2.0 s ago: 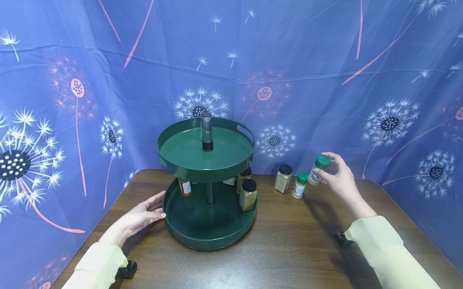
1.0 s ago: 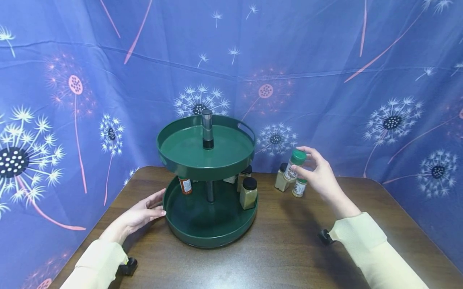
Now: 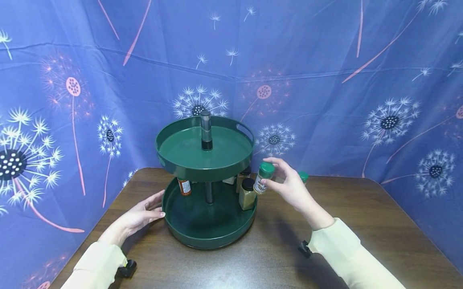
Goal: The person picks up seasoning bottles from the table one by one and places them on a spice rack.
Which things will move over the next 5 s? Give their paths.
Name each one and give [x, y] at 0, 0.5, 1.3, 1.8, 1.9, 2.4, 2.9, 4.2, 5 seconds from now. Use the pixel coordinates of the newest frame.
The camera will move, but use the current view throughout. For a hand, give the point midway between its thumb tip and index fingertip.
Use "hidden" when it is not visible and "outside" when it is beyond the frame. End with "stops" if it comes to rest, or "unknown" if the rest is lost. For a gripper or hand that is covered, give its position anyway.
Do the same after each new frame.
green-capped seasoning bottle with white label: [263, 177] [254, 183] [244, 197] [244, 204] [244, 205] [245, 207] stops
right hand: [267, 170] [258, 176] [247, 190] [245, 199] [246, 200] [246, 203] [248, 206] [262, 195] [291, 177]

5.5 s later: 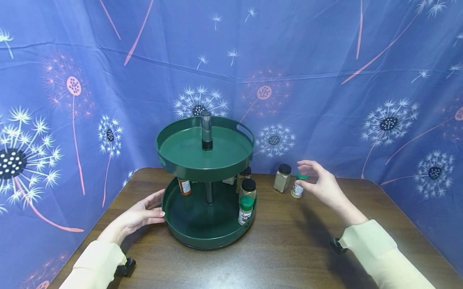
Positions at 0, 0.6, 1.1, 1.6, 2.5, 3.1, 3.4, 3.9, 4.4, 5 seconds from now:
right hand: [303, 173] [311, 173] [314, 174] [309, 176] [305, 179] [305, 179] [305, 178] [305, 178] [308, 175] [306, 171]

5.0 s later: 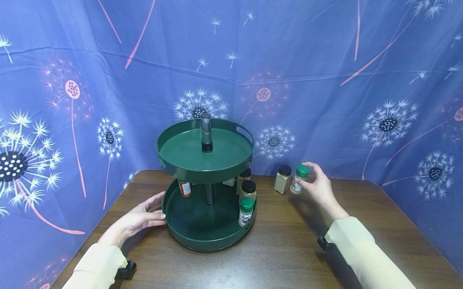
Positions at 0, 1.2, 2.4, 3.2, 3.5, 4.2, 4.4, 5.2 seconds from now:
green-capped bottle of pale seasoning: [299, 180] [288, 174] [265, 183] [245, 196] [241, 202] [232, 215] [230, 218] [227, 226]
right hand: [306, 172] [293, 167] [267, 175] [247, 189] [242, 195] [233, 209] [231, 213] [228, 223]

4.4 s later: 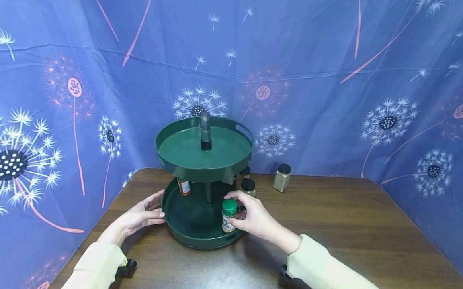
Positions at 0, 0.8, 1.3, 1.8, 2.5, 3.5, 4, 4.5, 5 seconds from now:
right hand: [229, 211] [227, 221] [227, 222] [231, 219] [253, 206] [263, 205] [261, 207] stops

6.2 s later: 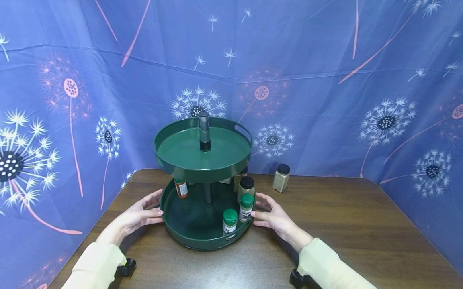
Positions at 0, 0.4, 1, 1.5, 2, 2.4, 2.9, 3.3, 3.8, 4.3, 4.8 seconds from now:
right hand: [258, 205] [260, 202] [261, 201] [261, 204] [258, 211] [256, 215] [256, 212] [256, 209] [258, 205] [259, 201] [260, 199]

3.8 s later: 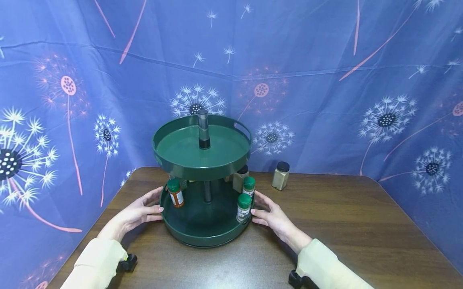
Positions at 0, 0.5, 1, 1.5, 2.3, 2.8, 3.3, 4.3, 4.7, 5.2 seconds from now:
right hand: [257, 203] [258, 199] [259, 197] [260, 195] [256, 206] [256, 205] [256, 203] [277, 190] [295, 178] [302, 172]

